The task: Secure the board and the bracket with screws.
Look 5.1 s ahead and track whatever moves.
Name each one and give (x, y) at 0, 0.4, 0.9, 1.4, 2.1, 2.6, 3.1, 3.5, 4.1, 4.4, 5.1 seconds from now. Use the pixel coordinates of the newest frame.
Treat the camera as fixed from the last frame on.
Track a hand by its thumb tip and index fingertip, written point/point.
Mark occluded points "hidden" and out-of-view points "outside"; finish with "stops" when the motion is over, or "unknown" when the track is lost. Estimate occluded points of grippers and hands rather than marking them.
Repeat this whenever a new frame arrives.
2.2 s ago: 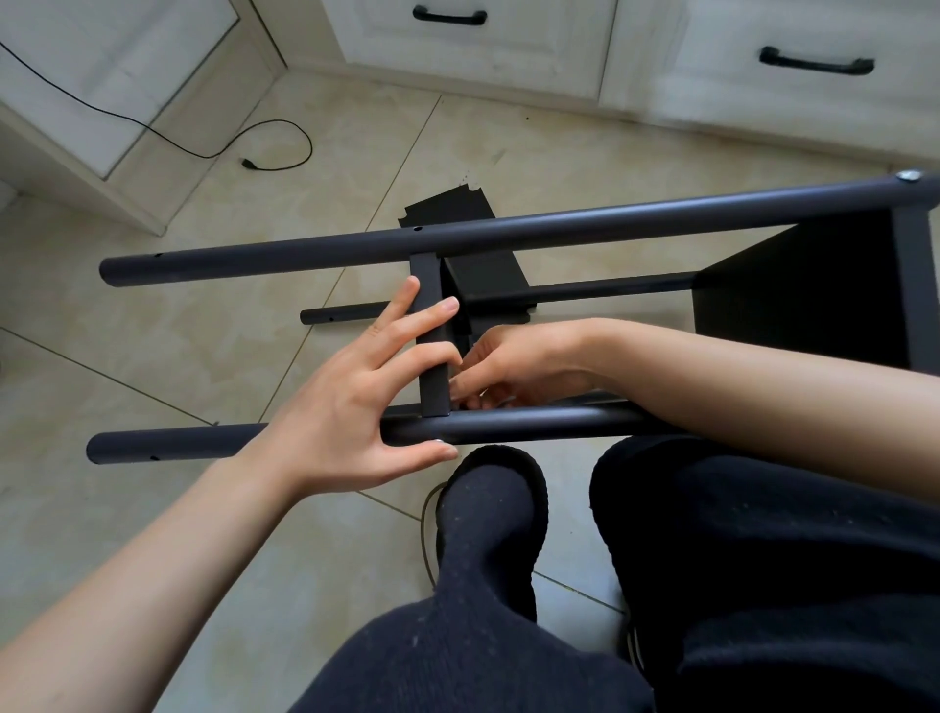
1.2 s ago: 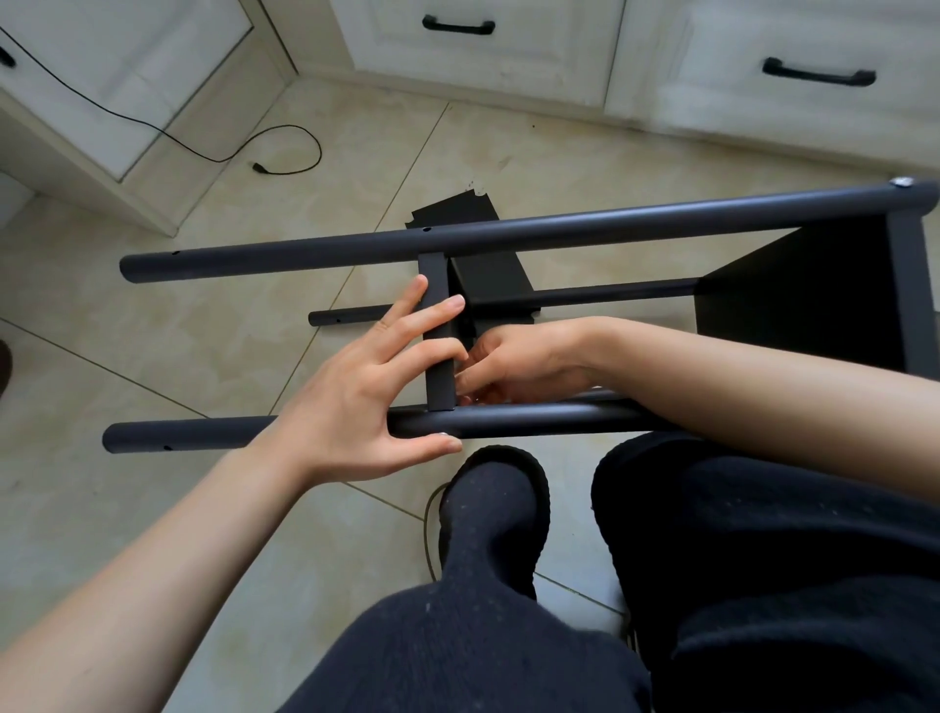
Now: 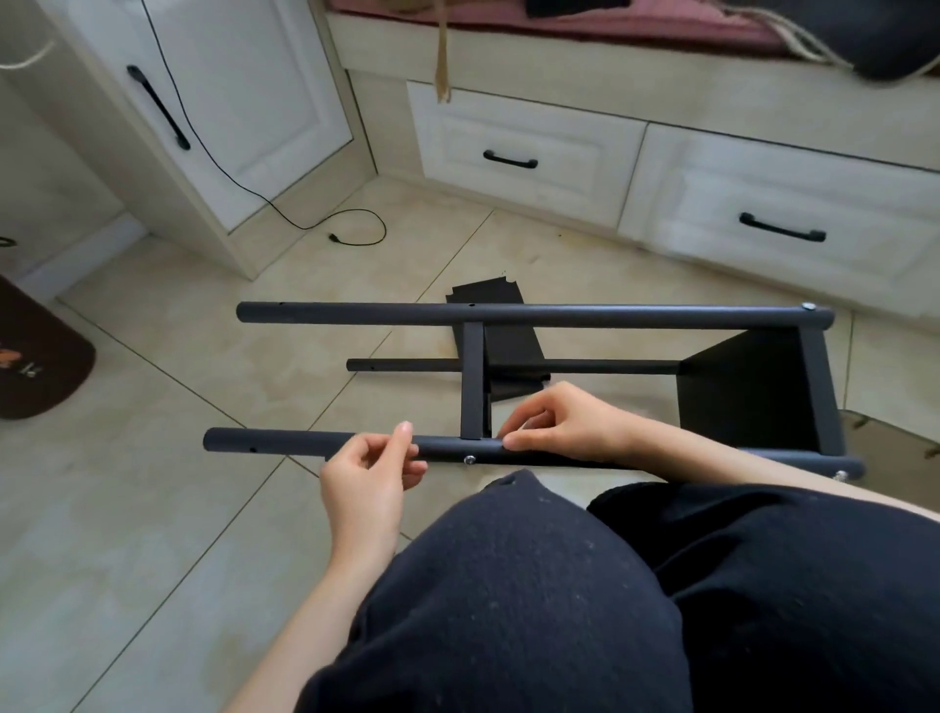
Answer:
black metal shelf rack: (479, 379) (479, 374) (474, 376) (492, 361) (587, 234) (755, 223) (791, 245) (768, 259) (763, 262) (770, 263) (764, 277)
left hand: (400, 430)/(407, 446) (407, 426)/(400, 421) (408, 430)/(398, 423) (418, 403)/(405, 386) (536, 156)/(524, 122) (748, 146)/(760, 84) (687, 235)/(723, 163) (636, 269)/(656, 201) (747, 367)/(725, 381) (761, 366)/(746, 370) (747, 376)/(691, 418)
right hand: (505, 440)/(501, 440) (503, 427)/(500, 429) (522, 310)/(522, 273) (558, 286)/(559, 275) (720, 223)/(731, 221) (850, 329)/(884, 274) (832, 365)/(836, 336) (807, 369)/(808, 369) (848, 330)/(868, 318) (863, 336)/(916, 316) (850, 337)/(894, 314)

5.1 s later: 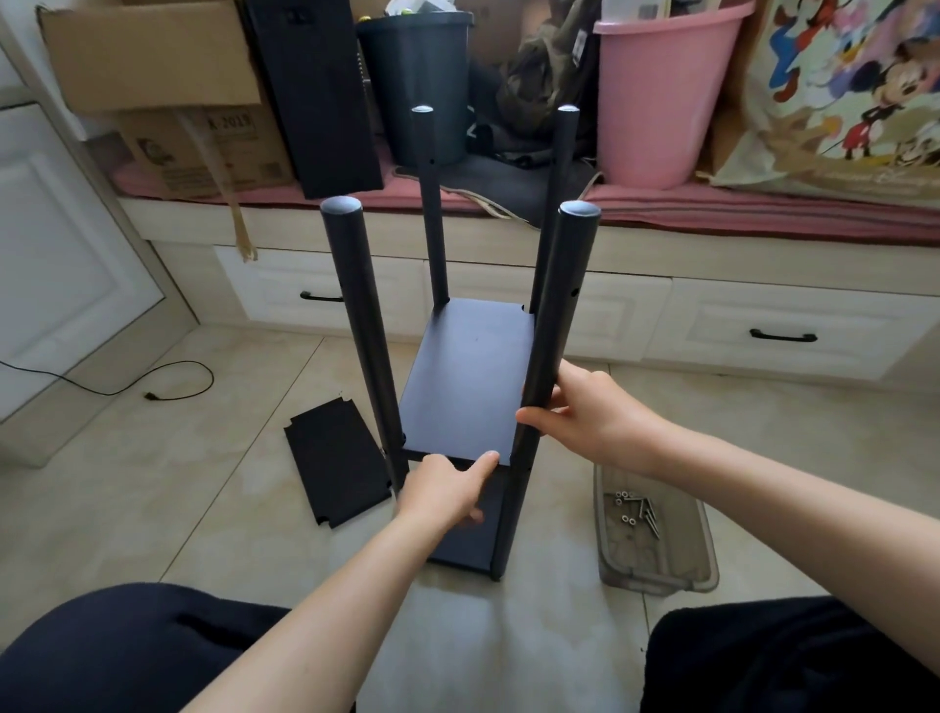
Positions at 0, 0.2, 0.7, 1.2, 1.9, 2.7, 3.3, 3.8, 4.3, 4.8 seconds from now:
black metal shelf rack: (470, 379) (469, 377) (469, 376) (469, 375) (475, 371) (490, 375) stops
long silver bolt: hidden hidden hidden (612, 517) (612, 517) hidden hidden (616, 494) (592, 448) (572, 468)
left hand: (491, 447)/(469, 489) (475, 463)/(437, 485) (478, 465)/(505, 408) (509, 480)/(509, 417) (524, 465)/(500, 419) (540, 461)/(508, 428) (542, 460)/(510, 430) (549, 459)/(520, 416) (542, 468)/(522, 414) (539, 463)/(525, 409)
right hand: (515, 411)/(525, 393) (514, 409)/(520, 388) (513, 408)/(519, 386) (517, 405)/(523, 384) (629, 457)/(626, 454) (614, 515)/(610, 517) (603, 529)/(606, 532) (625, 510)/(624, 516) (597, 469)/(607, 470) (575, 487)/(583, 486)

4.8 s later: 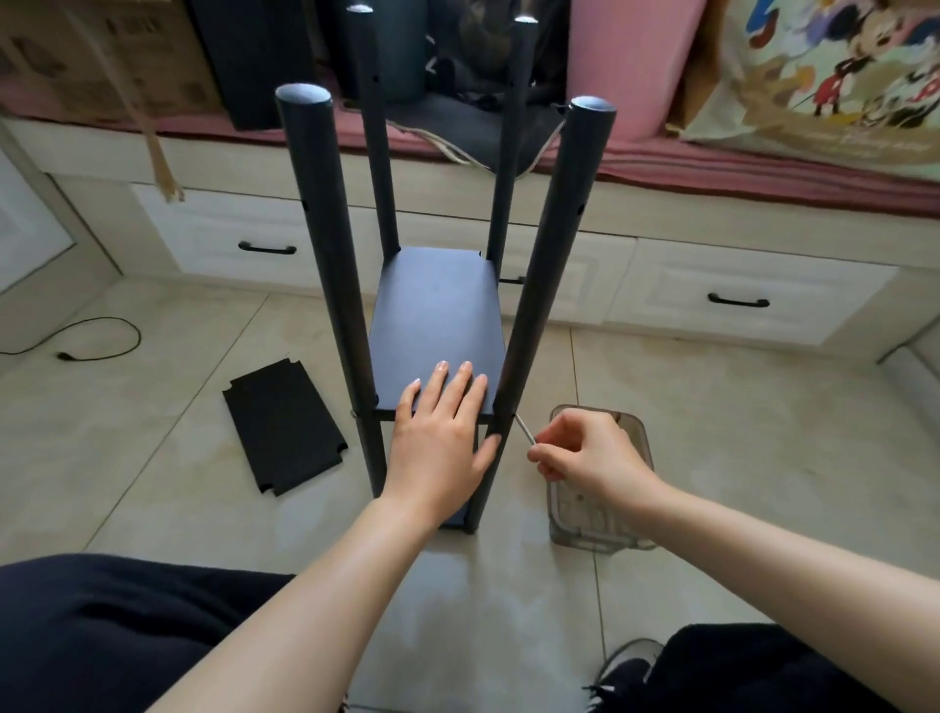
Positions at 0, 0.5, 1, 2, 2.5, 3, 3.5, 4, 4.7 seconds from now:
long silver bolt: (526, 429) (520, 430) (523, 426) (515, 420) (513, 416) (511, 417) stops
left hand: (492, 425)/(478, 367) (488, 422)/(492, 415) (473, 396)/(468, 403) (479, 396)/(477, 399) (475, 391)/(476, 393) (473, 392)/(472, 393) (471, 390)/(473, 391) (469, 389)/(469, 388) (468, 390)/(466, 386)
right hand: (529, 449)/(536, 447) (523, 448)/(530, 447) (528, 436)/(530, 435) (519, 421)/(521, 422) (517, 421)/(518, 420) (511, 417)/(526, 413) (507, 419)/(518, 424) (507, 419)/(492, 371) (501, 421)/(484, 379)

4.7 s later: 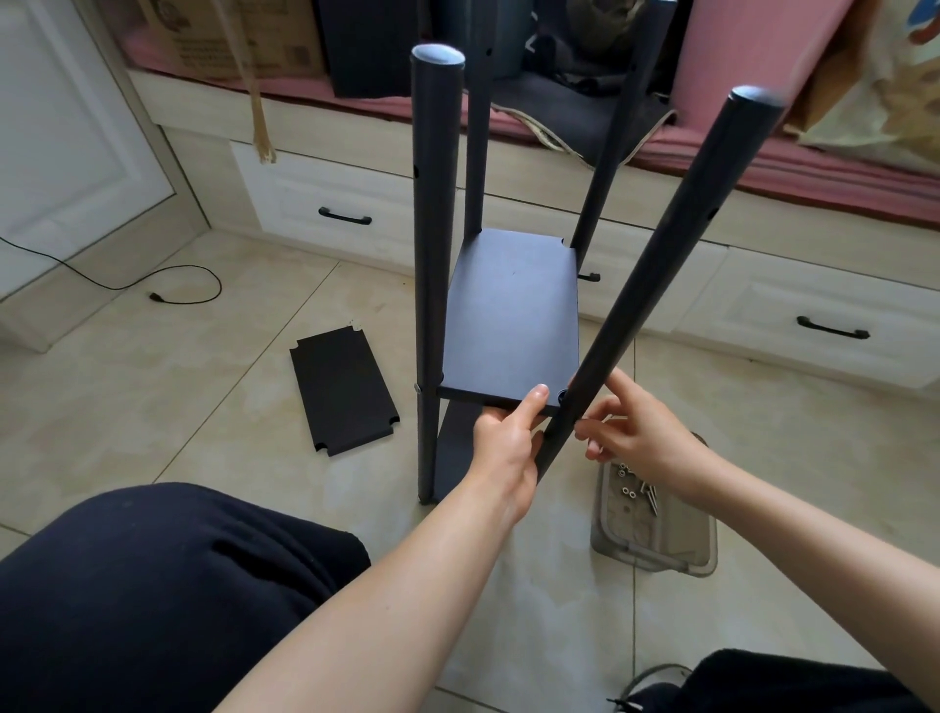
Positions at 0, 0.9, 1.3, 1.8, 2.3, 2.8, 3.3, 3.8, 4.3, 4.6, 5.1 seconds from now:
black metal shelf rack: (511, 316) (509, 318) (507, 317) (504, 316) (504, 315) (508, 316) (515, 319) (531, 325) (552, 325) (563, 319) (570, 320)
left hand: (543, 385)/(539, 380) (540, 387)/(536, 387) (532, 382)/(529, 386) (532, 384)/(529, 386) (528, 405)/(517, 438) (567, 415)/(552, 359) (566, 420)/(551, 356) (567, 427)/(544, 387) (566, 423)/(551, 377) (571, 422)/(560, 379) (583, 419)/(565, 379)
right hand: (574, 422)/(564, 377) (569, 423)/(560, 374) (570, 425)/(549, 379) (561, 416)/(550, 372) (559, 419)/(567, 341) (581, 396)/(553, 388) (557, 368)/(552, 394) (644, 437)/(637, 440) (639, 489)/(636, 495) (632, 487)/(630, 481) (638, 489)/(633, 486)

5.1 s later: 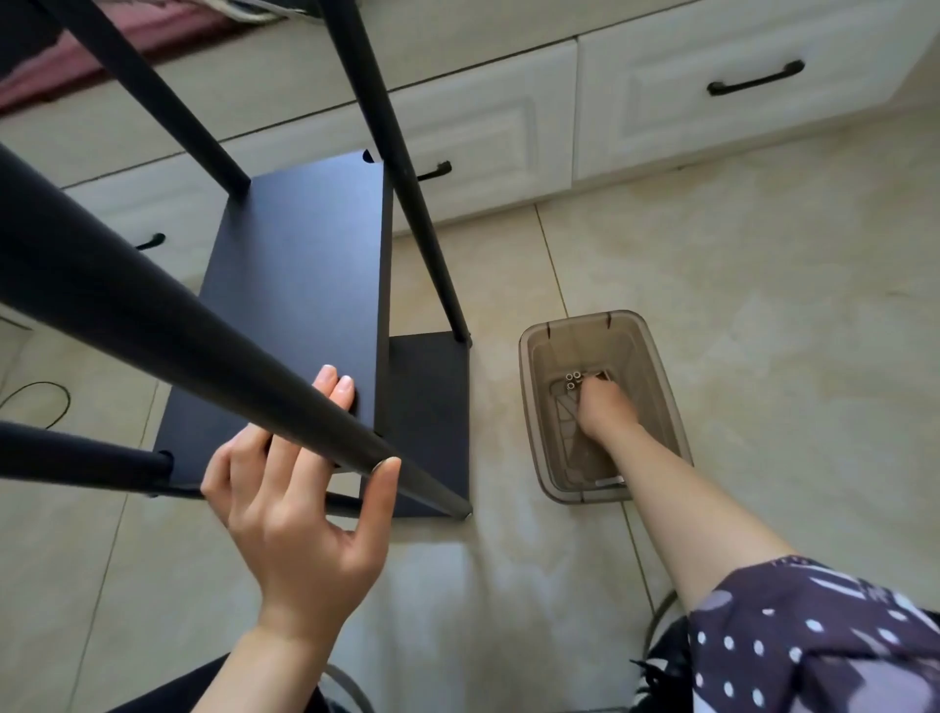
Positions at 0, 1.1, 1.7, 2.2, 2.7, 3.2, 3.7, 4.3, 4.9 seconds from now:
black metal shelf rack: (291, 309) (270, 318) (145, 317) (55, 389) (103, 464) (152, 498) (177, 511) (170, 514) (168, 514)
small silver nut: hidden hidden hidden hidden hidden hidden hidden (313, 476) (286, 511)
left hand: (383, 445)/(344, 391) (387, 446)/(347, 343) (237, 418)/(203, 309) (72, 474)/(51, 397) (120, 547)/(102, 490) (198, 583)/(171, 540) (226, 603)/(208, 578) (214, 594)/(155, 573) (214, 616)/(219, 541)
right hand: (591, 399)/(587, 395) (411, 406)/(410, 412) (289, 399)/(300, 409) (273, 421)/(281, 424) (267, 438)/(282, 442) (292, 465)/(293, 472) (303, 481)/(312, 479) (305, 479)/(316, 476) (283, 509)/(287, 514)

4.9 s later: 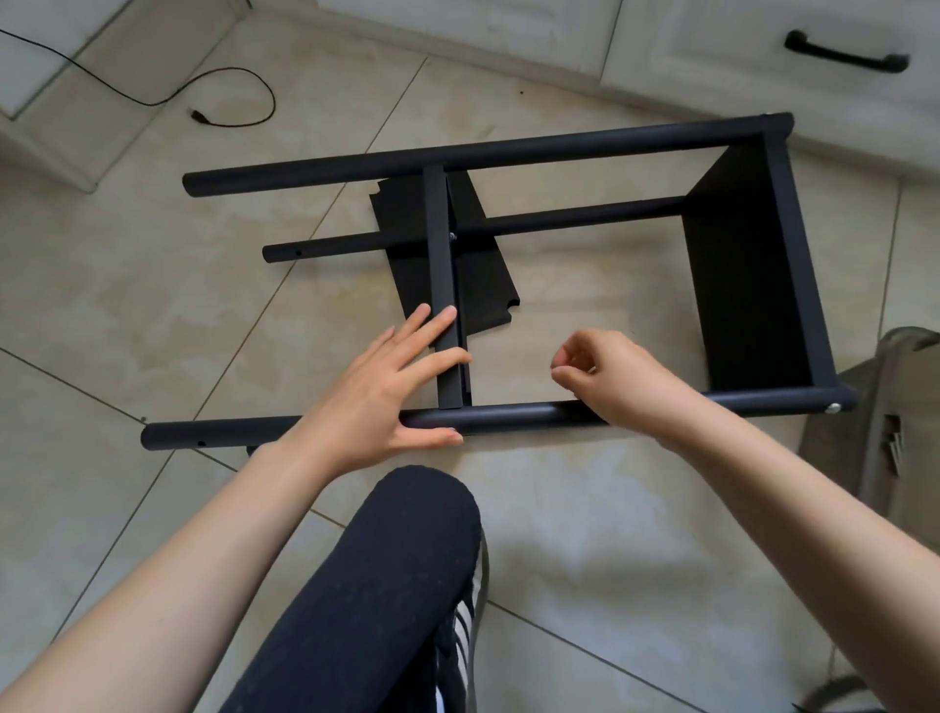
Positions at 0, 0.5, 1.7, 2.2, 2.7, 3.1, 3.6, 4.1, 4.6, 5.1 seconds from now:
small silver nut: (555, 366) (465, 380) hidden hidden hidden hidden hidden hidden hidden hidden
right hand: (554, 363)/(553, 370) (463, 384)/(466, 385) (462, 405)/(467, 414) stops

